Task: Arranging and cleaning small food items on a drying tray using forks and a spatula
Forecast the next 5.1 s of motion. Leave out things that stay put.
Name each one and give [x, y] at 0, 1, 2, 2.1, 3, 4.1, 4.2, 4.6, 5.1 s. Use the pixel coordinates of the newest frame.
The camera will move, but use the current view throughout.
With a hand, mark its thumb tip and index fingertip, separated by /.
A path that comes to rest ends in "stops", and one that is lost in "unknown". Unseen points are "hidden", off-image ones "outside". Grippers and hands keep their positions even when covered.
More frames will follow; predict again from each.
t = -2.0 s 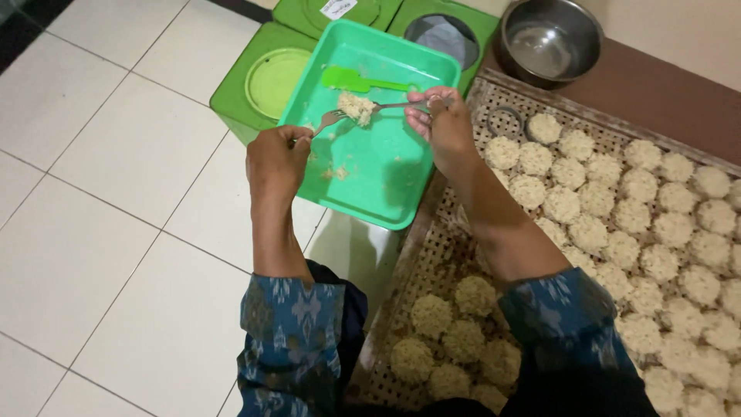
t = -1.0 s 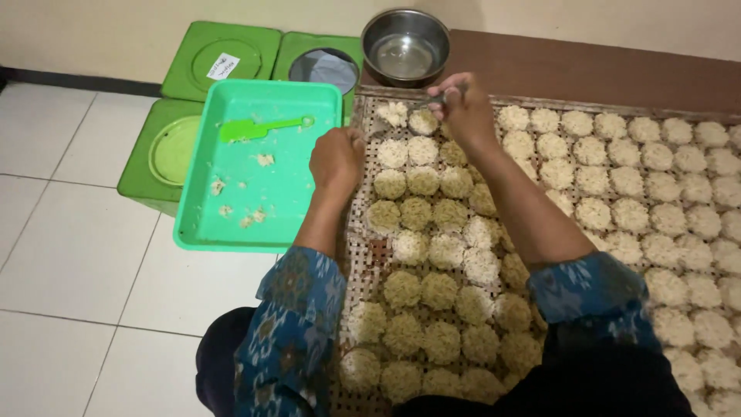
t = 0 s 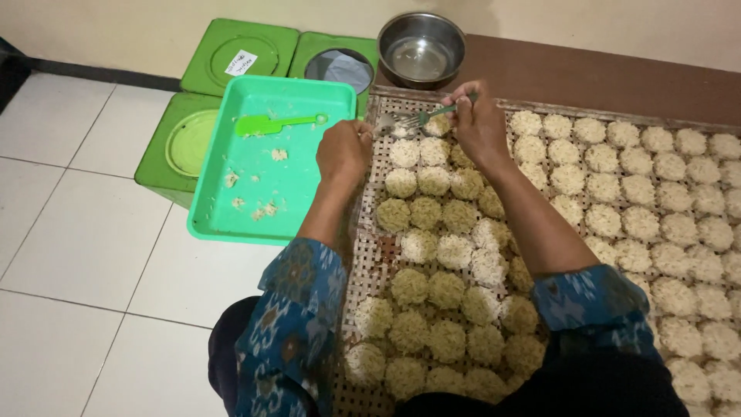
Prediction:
light metal fork: [376, 133] [343, 144] [176, 183] [172, 184] [212, 166] [166, 184] [165, 182] [157, 184] [151, 188]
darker metal fork: [440, 110] [424, 90] [296, 126] [285, 134] [288, 106] [275, 135] [285, 118] [251, 135] [258, 158]
larger clump of sticky rice: [404, 124] [390, 114] stops
small clump of rice scraps: [265, 211] [265, 211] [265, 211] [265, 211] [265, 211] [265, 211] [265, 211] [265, 211] [251, 197]
left hand: [367, 138]/[371, 137] [334, 154]/[337, 148] [170, 197]/[178, 189] [167, 197]/[174, 190] [203, 174]/[209, 169] [157, 199]/[170, 190] [155, 198]/[168, 188] [148, 199]/[160, 189] [142, 203]/[152, 198]
right hand: [461, 101]/[454, 100] [444, 77]/[441, 75] [315, 119]/[308, 116] [309, 129]/[302, 128] [311, 83]/[306, 92] [313, 130]/[289, 123] [324, 127]/[302, 115] [284, 134]/[268, 132] [283, 135]/[270, 143]

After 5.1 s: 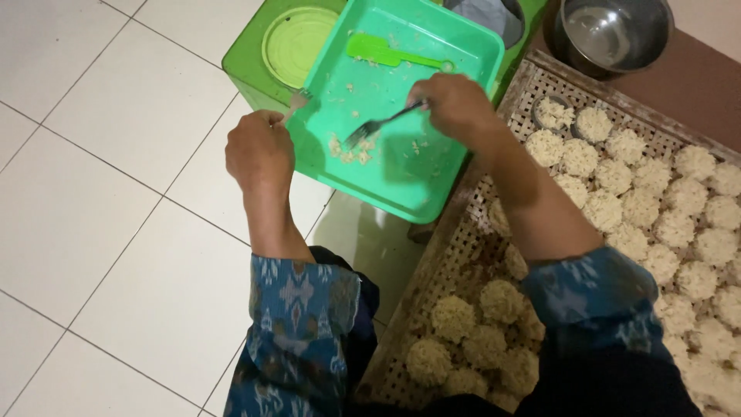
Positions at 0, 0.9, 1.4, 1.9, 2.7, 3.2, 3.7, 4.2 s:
light metal fork: [285, 117] [296, 155] [302, 170] [310, 175] [319, 166] [496, 87] [513, 118] [541, 130]
darker metal fork: [394, 117] [391, 124] [401, 147] [399, 157] [413, 158] [615, 99] [683, 131] [647, 128]
small clump of rice scraps: [353, 151] [357, 151] [347, 156] [349, 165] [362, 157] [572, 80] [617, 119] hidden
left hand: [273, 131]/[280, 127] [278, 165]/[290, 167] [280, 176]/[286, 183] [288, 180]/[297, 186] [300, 176]/[309, 179] [480, 99]/[480, 95] [505, 117]/[507, 117] [525, 139]/[523, 137]
right hand: [432, 101]/[412, 105] [435, 106]/[416, 109] [434, 151]/[421, 147] [431, 158]/[415, 158] [441, 153]/[423, 151] [661, 119]/[642, 105] [699, 124]/[663, 157] [662, 129]/[669, 105]

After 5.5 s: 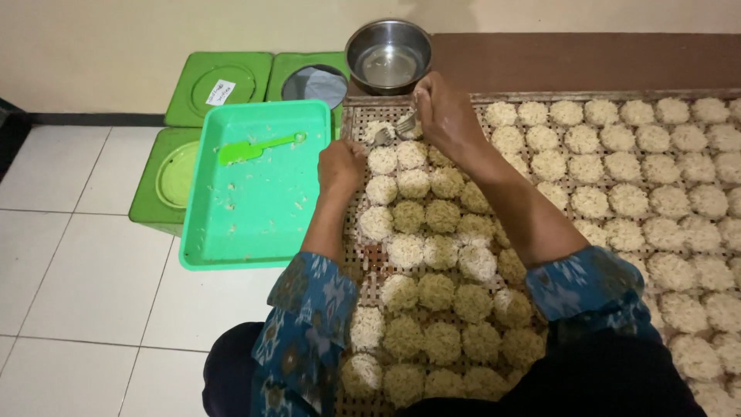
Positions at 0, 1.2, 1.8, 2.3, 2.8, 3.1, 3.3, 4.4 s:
light metal fork: [369, 146] [367, 142] [360, 143] [358, 146] [360, 148] [361, 148] [360, 144] [339, 141]
darker metal fork: [415, 114] [404, 118] [424, 98] [426, 104] [425, 103] [413, 116] stops
left hand: [357, 158]/[362, 159] [353, 156]/[361, 159] [345, 156]/[357, 162] [344, 160]/[357, 159] [347, 160]/[355, 165] [347, 160]/[353, 159] [343, 156]/[354, 154] [335, 156]/[346, 156]
right hand: [422, 89]/[417, 97] [411, 102]/[409, 107] [448, 75]/[439, 81] [446, 82]/[438, 89] [444, 81]/[433, 92] [434, 94]/[428, 100] [429, 102]/[424, 104] [417, 104]/[412, 107]

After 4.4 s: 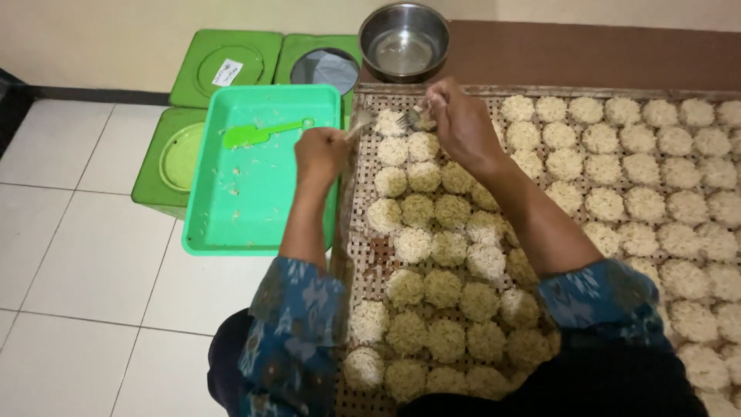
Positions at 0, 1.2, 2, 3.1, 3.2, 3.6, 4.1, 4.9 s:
light metal fork: [350, 133] [361, 140] [359, 136] [366, 132] [374, 135] [370, 137] [363, 139] [351, 134]
darker metal fork: [426, 109] [416, 109] [415, 106] [412, 101] [410, 103] [426, 107] [433, 96] [422, 89]
left hand: [345, 148]/[356, 148] [351, 154]/[360, 150] [347, 149]/[356, 148] [361, 138]/[367, 134] [360, 143]/[368, 148] [357, 147]/[366, 149] [351, 152]/[359, 152] [342, 145]/[349, 145]
right hand: [432, 98]/[426, 100] [425, 97]/[421, 105] [424, 92]/[421, 101] [421, 92]/[417, 100] [417, 92]/[413, 101] [440, 92]/[435, 100] [444, 83]/[444, 86] [433, 66]/[429, 74]

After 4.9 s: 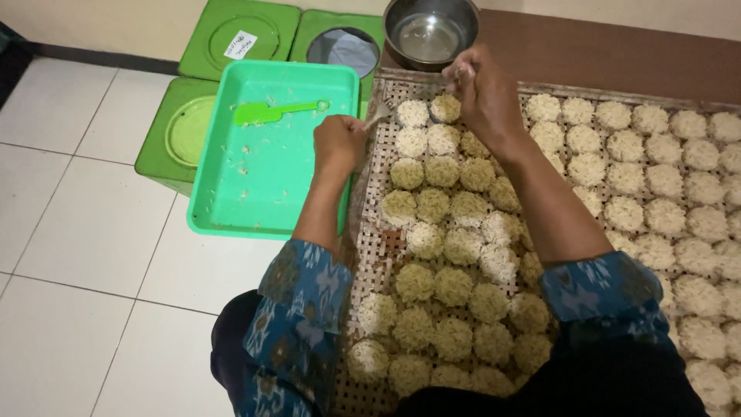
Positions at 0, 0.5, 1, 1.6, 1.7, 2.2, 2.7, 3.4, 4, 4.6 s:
light metal fork: [368, 124] [363, 124] [362, 128] [356, 149] [360, 151] [364, 150] [365, 155] [355, 149] [357, 148] [348, 148]
darker metal fork: [448, 83] [430, 92] [439, 90] [440, 96] [431, 97] [424, 108] [440, 106] [423, 98] [415, 92] [400, 110]
left hand: [359, 135]/[365, 136] [348, 134]/[355, 133] [352, 137]/[357, 140] [344, 156]/[350, 157] [349, 162]/[357, 164] [346, 162]/[360, 173] [357, 164]/[364, 171] [350, 158]/[354, 159] [347, 159]/[354, 160] [339, 159]/[348, 155]
right hand: [463, 60]/[457, 69] [438, 74]/[436, 77] [463, 58]/[459, 66] [448, 66]/[451, 78] [443, 59]/[443, 67] [439, 73]/[435, 82] [456, 79]/[456, 87] [437, 81]/[431, 85] [427, 69]/[427, 79] [401, 101]/[401, 102]

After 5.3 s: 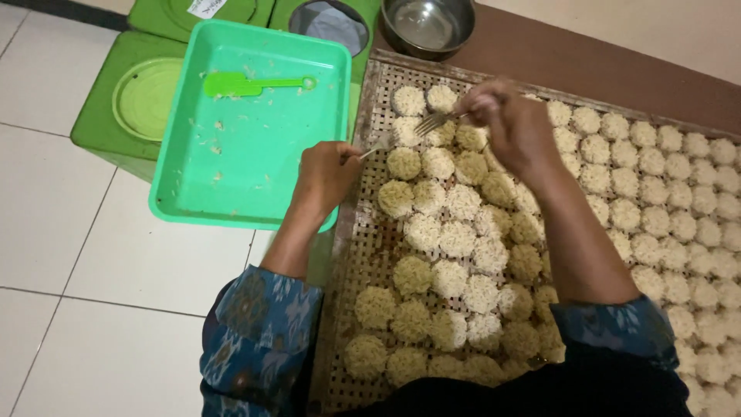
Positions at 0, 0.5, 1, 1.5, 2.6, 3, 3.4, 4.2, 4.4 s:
darker metal fork: [453, 115] [489, 104] [458, 97] [464, 103] [467, 120] [464, 137] [482, 143] [463, 151] [476, 148]
right hand: [482, 95]/[467, 108] [520, 77]/[510, 87] [471, 61]/[472, 76] [468, 75]/[472, 87] [477, 111]/[473, 111] [474, 136]/[472, 134] [492, 141]/[485, 141] [474, 158]/[470, 157] [498, 150]/[492, 154]

